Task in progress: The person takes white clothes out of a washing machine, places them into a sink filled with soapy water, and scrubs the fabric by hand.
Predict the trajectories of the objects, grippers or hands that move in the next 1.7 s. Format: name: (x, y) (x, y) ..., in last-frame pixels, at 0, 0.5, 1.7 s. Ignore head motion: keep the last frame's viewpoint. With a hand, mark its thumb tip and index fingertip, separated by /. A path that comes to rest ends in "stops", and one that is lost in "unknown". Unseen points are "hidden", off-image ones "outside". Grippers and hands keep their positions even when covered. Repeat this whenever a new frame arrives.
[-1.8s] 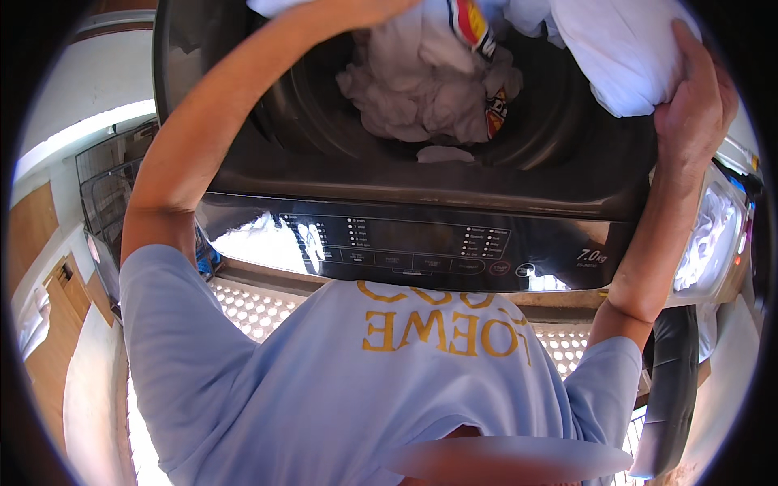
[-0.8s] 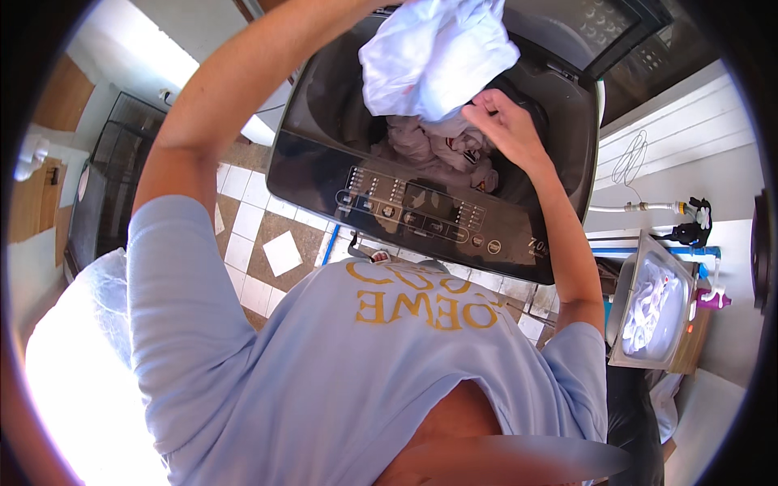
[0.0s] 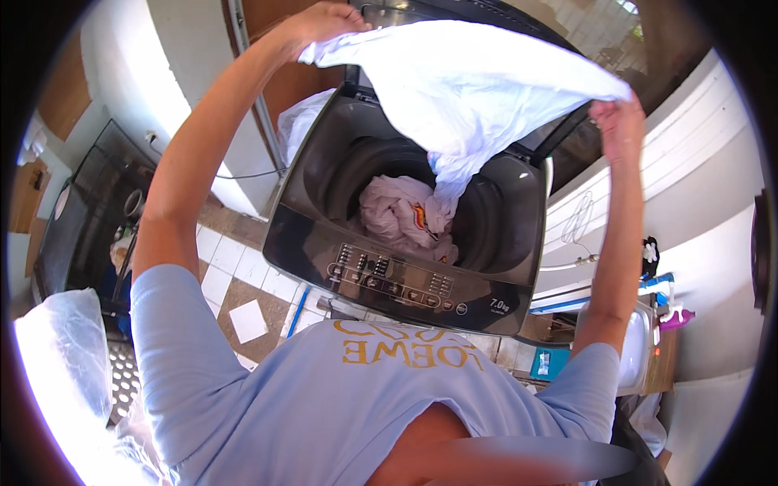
white T-shirt with colorful logo: (468, 87) (447, 121) (453, 174)
left hand: (356, 34)/(358, 37) (358, 39)/(358, 43) (433, 118)/(442, 117)
right hand: (607, 95)/(596, 83) (631, 109)/(620, 96) (534, 132)/(532, 119)

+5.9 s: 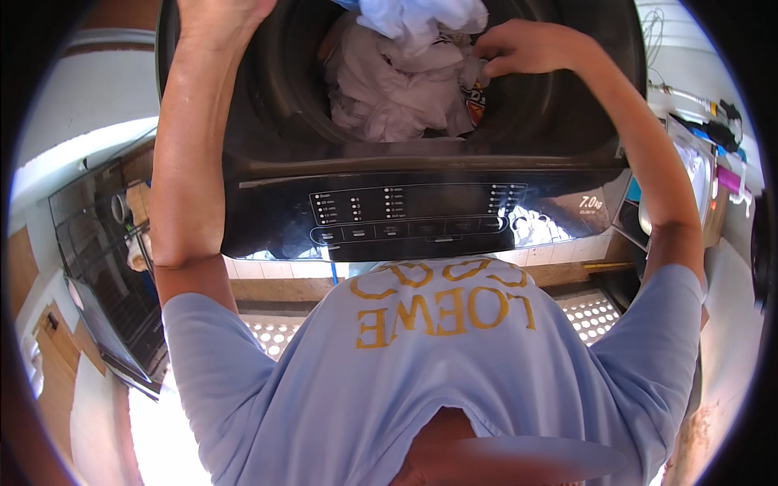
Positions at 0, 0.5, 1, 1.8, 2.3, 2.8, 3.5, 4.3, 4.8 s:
white T-shirt with colorful logo: (416, 17) hidden hidden (348, 4) (266, 0) (280, 13) (294, 25) (386, 5) (426, 68)
bundle of wet white clothes: (399, 91) (403, 84) (407, 79) (458, 105) (407, 112) (401, 106) (401, 112) (375, 115) (375, 115)
right hand: (484, 74)/(477, 53) (452, 108)/(462, 94) outside/(565, 10) outside (420, 61)/(410, 50) (429, 75)/(428, 69) (411, 56)/(413, 39) outside (648, 190)/(655, 178)

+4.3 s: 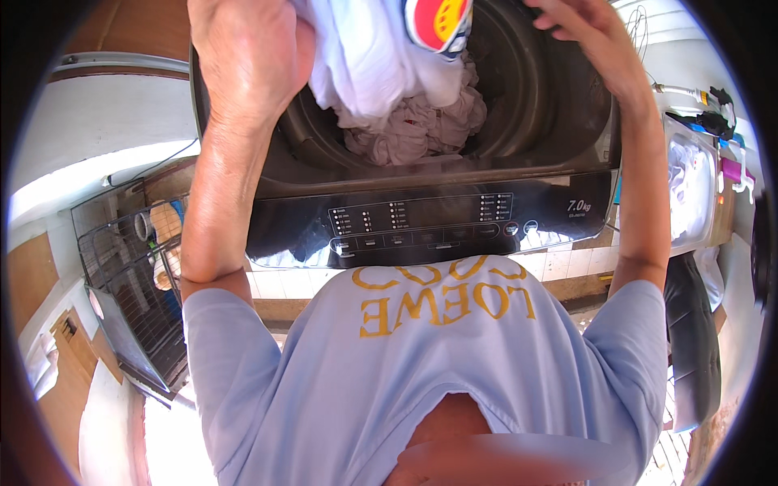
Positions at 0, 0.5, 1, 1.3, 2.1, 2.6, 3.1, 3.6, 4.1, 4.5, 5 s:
white T-shirt with colorful logo: (383, 55) (428, 96) (441, 91) (438, 92) (432, 91) (430, 94) (436, 100) (439, 103) (433, 110) (424, 110) (411, 92)
bundle of wet white clothes: (416, 131) (416, 131) (416, 131) (416, 131) (416, 131) (416, 131) (416, 131) (458, 129) (431, 131) stops
left hand: outside (340, 95)/(361, 76) (408, 124)/(425, 96) (401, 114)/(408, 107) (419, 50)/(410, 51) (354, 79)/(350, 71) (415, 58)/(413, 48) (363, 143)/(367, 140) (450, 74)/(450, 61) (437, 86)/(432, 77) (438, 94)/(443, 71)
right hand: outside (637, 186)/(643, 174) (626, 249)/(632, 244) (601, 267)/(605, 263) (500, 295)/(502, 292) (496, 294)/(497, 291) (501, 296)/(502, 294) (489, 284)/(489, 283) (491, 286)/(491, 287) (491, 306)/(491, 305) (486, 299)/(484, 296)

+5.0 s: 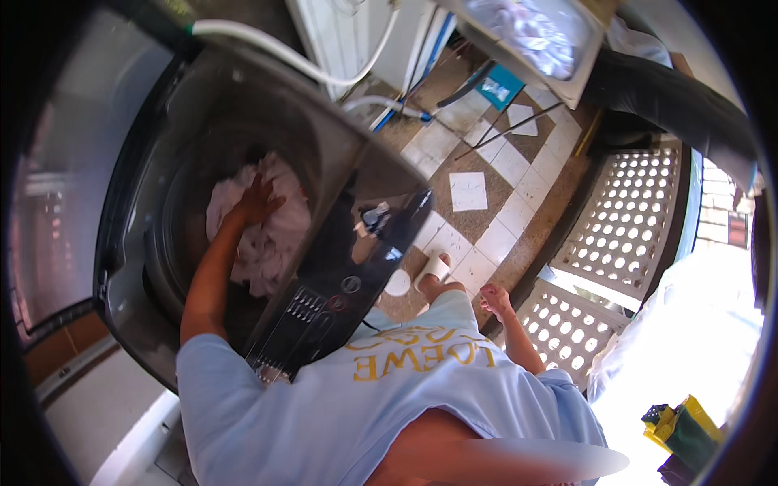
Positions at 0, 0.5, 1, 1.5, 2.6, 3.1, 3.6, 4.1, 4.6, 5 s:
white T-shirt with colorful logo: (267, 219) (288, 213) hidden hidden hidden hidden hidden hidden hidden hidden
white Dickies T-shirt with yellow stain: (529, 30) (529, 30) (529, 30) (529, 30) (531, 24) outside (520, 13) (510, 21) (527, 19) (527, 24)
left hand: (279, 203)/(270, 180) (245, 176)/(234, 176) (532, 108)/(527, 106) (524, 25)/(510, 27) (527, 31)/(518, 27) outside outside (494, 1)/outside outside outside
right hand: (483, 291)/(480, 289) (575, 217)/(572, 212) unknown

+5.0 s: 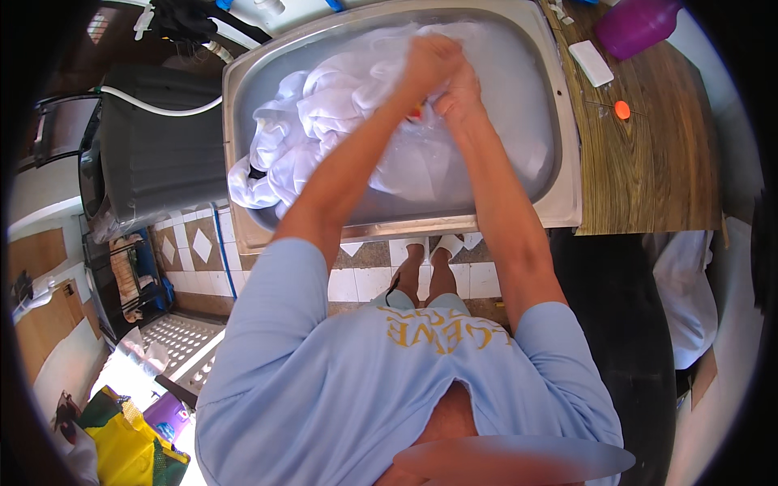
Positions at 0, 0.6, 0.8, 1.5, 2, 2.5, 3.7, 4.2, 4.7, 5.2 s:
white Dickies T-shirt with yellow stain: (419, 122) (407, 103) (409, 102) (412, 105) (412, 104) (410, 106) (432, 111) (429, 115) (433, 109) (423, 122)
left hand: (472, 50)/(465, 57) (412, 37)/(406, 60) (412, 54)/(417, 62) (394, 47)/(408, 46) (375, 50)/(401, 48) (394, 55)/(403, 50) (521, 85)/(505, 90) (470, 39)/(462, 46) (516, 55)/(507, 72) (469, 33)/(454, 44)
right hand: (462, 42)/(446, 45) (485, 34)/(472, 50) (482, 27)/(471, 35) (432, 51)/(433, 47) (591, 18)/(592, 13) (440, 44)/(434, 38) (477, 60)/(459, 53) (476, 45)/(448, 45) (486, 42)/(459, 45) (478, 39)/(458, 47)

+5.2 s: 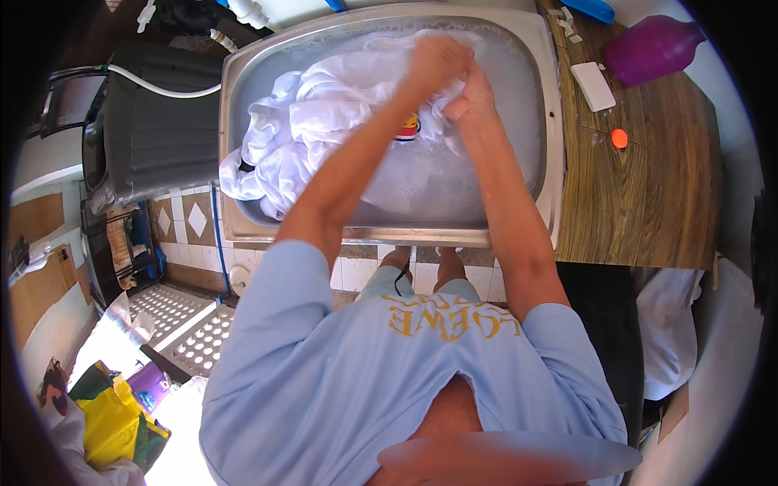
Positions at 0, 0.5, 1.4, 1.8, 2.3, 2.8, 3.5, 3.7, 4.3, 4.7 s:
white Dickies T-shirt with yellow stain: (413, 126) (421, 106) (421, 115) (422, 114) (422, 100) (438, 110) (441, 100) (432, 100) (426, 110) (413, 114)
left hand: (468, 41)/(452, 51) (500, 68)/(499, 81) (519, 86)/(506, 90) (511, 75)/(484, 81) (384, 1)/(398, 31) (427, 82)/(414, 74) (405, 33)/(412, 40) (414, 29)/(434, 38) (492, 60)/(481, 61) (505, 96)/(494, 102)
right hand: (478, 47)/(457, 53) (489, 50)/(463, 53) (465, 65)/(457, 68) (488, 60)/(463, 57) (524, 47)/(510, 63) (492, 98)/(499, 90) (534, 56)/(524, 51) (508, 58)/(494, 48) (477, 51)/(460, 57) (476, 54)/(449, 57)

